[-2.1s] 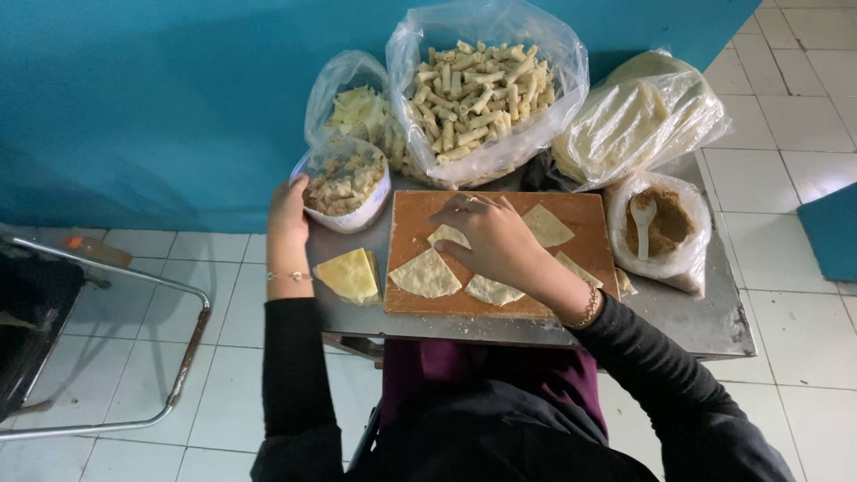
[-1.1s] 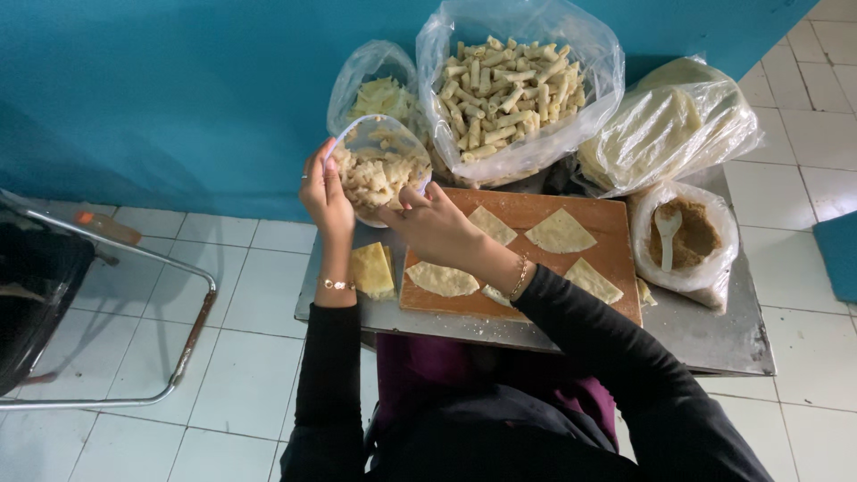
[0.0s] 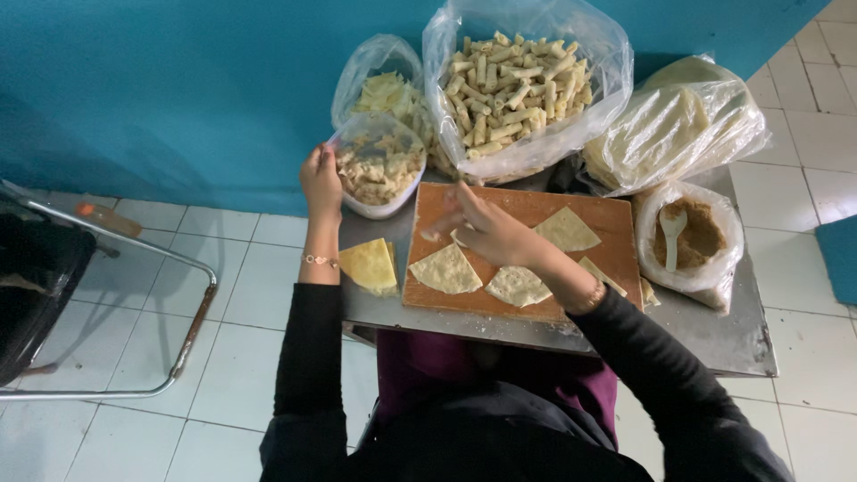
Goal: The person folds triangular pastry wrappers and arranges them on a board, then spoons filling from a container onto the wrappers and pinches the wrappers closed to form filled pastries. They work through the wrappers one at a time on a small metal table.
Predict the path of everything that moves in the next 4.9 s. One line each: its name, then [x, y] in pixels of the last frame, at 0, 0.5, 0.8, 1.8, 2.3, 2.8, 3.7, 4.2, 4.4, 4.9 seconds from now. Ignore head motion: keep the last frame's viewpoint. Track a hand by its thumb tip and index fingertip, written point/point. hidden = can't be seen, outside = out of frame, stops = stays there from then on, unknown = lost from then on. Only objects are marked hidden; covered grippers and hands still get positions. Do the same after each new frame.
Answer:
left hand: [327, 131]/[340, 135] [378, 203]/[381, 197] [427, 249]/[433, 239] [479, 211]/[473, 204] [471, 204]/[469, 199] [464, 200]/[469, 198] [447, 300]/[447, 281] [447, 300]/[449, 281] [444, 303]/[444, 288] [444, 298]/[443, 287]
right hand: [460, 229]/[446, 203] [483, 282]/[453, 243] [484, 276]/[459, 243] [541, 271]/[532, 230] [541, 274]/[533, 239] [540, 277]/[532, 238] [466, 297]/[445, 260] [477, 275]/[458, 244] [467, 304]/[451, 277] [460, 299]/[468, 258]

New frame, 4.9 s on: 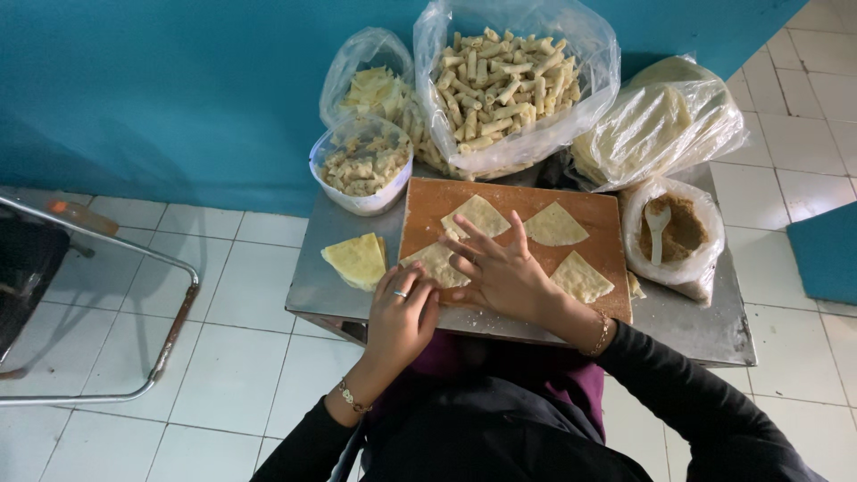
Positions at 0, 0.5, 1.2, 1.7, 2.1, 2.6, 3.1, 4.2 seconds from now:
left hand: [434, 294]/[432, 283] [472, 312]/[475, 289] [500, 317]/[503, 287] [498, 316]/[502, 289] [499, 315]/[503, 288] [499, 316]/[505, 289] [503, 316]/[502, 288] [561, 332]/[562, 300]
right hand: [449, 296]/[457, 254] [529, 301]/[515, 257] [523, 296]/[510, 249] [518, 300]/[500, 257] [521, 310]/[502, 266] [518, 307]/[510, 265] [498, 313]/[494, 271] [589, 308]/[579, 263]

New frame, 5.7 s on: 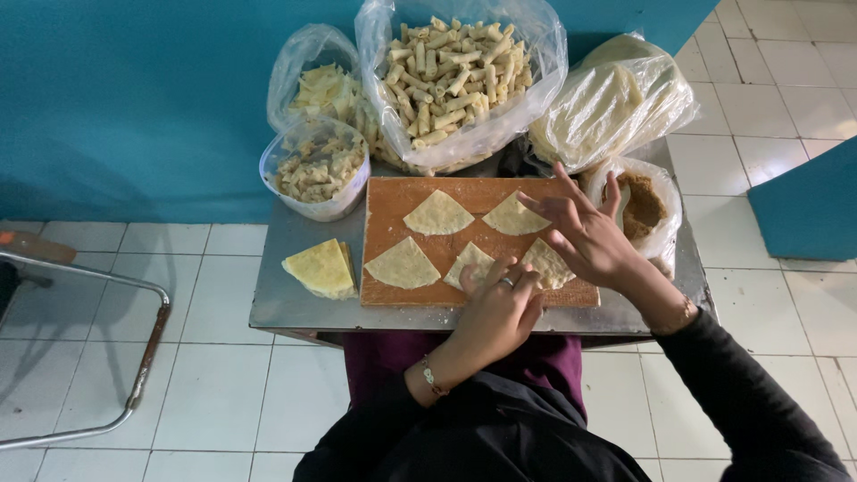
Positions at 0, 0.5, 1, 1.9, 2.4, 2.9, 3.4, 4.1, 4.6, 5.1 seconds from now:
left hand: [540, 299]/[538, 277] [516, 258]/[509, 238] [512, 251]/[511, 230] stops
right hand: [549, 230]/[529, 192] [536, 237]/[524, 206] [540, 227]/[524, 196] [527, 242]/[514, 205] [530, 229]/[513, 197] [534, 215]/[516, 185] [541, 209]/[522, 181] [532, 220]/[523, 188] [530, 223]/[516, 193] [532, 227]/[516, 199]

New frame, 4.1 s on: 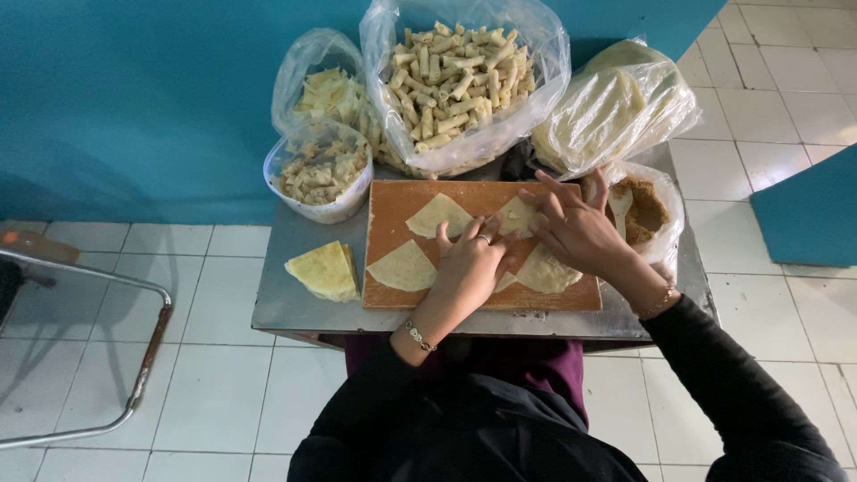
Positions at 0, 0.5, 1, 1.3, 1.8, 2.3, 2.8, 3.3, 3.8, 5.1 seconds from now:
left hand: [510, 257]/[515, 234] [509, 255]/[519, 235] [510, 257]/[516, 234] [509, 258]/[515, 236] [507, 259]/[515, 237] [477, 254]/[479, 235] [441, 215]/[435, 195] [433, 209]/[441, 199] [447, 242]/[439, 236] [449, 242]/[448, 228]
right hand: [534, 224]/[526, 192] [532, 227]/[519, 197] [534, 230]/[518, 203] [544, 230]/[528, 202] [528, 243]/[514, 207] [512, 222]/[501, 191] [492, 212]/[485, 184] [502, 218]/[505, 193] [470, 222]/[452, 188] [463, 232]/[441, 197]

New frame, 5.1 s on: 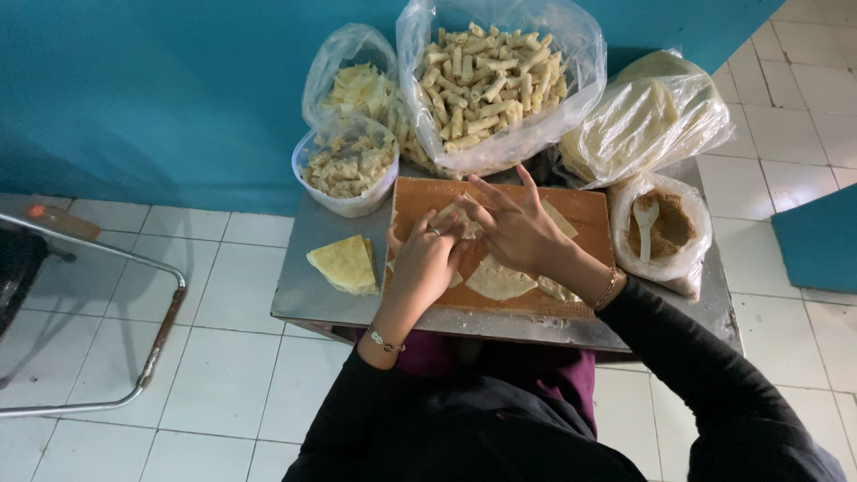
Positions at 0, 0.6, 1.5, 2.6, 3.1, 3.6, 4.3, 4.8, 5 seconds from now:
left hand: [465, 244]/[465, 229] [458, 252]/[459, 232] [460, 245]/[460, 231] [294, 222]/[305, 227] [299, 220]/[308, 220] [303, 217]/[312, 218] [407, 233]/[414, 233] [454, 264]/[459, 254] [455, 266]/[460, 259]
right hand: [479, 234]/[460, 198] [482, 223]/[473, 187] [474, 233]/[465, 194] [415, 216]/[409, 195] [421, 214]/[403, 187] [401, 189]/[398, 169] [560, 243]/[568, 218] [615, 260]/[639, 265] [625, 255]/[642, 262]

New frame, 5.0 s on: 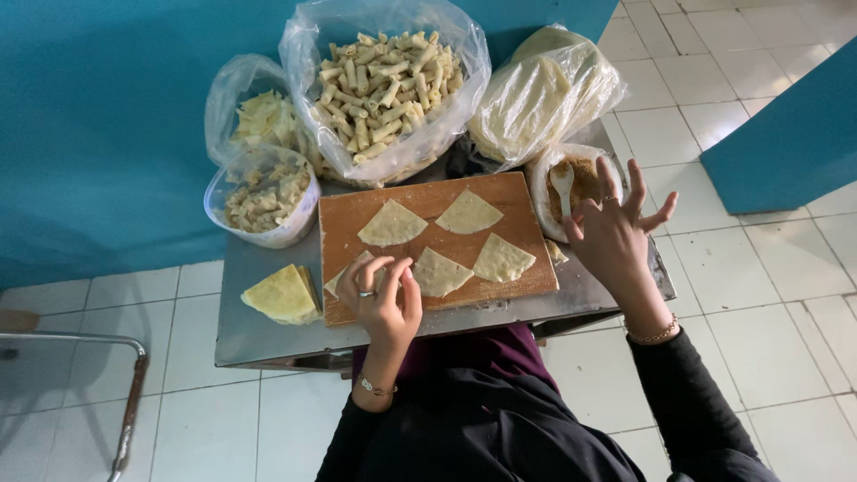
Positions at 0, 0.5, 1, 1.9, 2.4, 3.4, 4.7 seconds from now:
white plastic spoon: [564, 191] [585, 161] [581, 156] [614, 173] [494, 234] [468, 256] [383, 263]
left hand: [406, 271]/[409, 263] [405, 275]/[408, 268] [411, 275]/[413, 266] [409, 272]/[414, 264] [410, 275]/[414, 257] [439, 292]/[445, 278] [362, 300]/[372, 273]
right hand: [568, 222]/[585, 225] [616, 150]/[632, 171] [595, 146]/[608, 155] [649, 162]/[655, 180] [531, 218]/[535, 221] [504, 251]/[513, 246] [420, 254]/[431, 248]

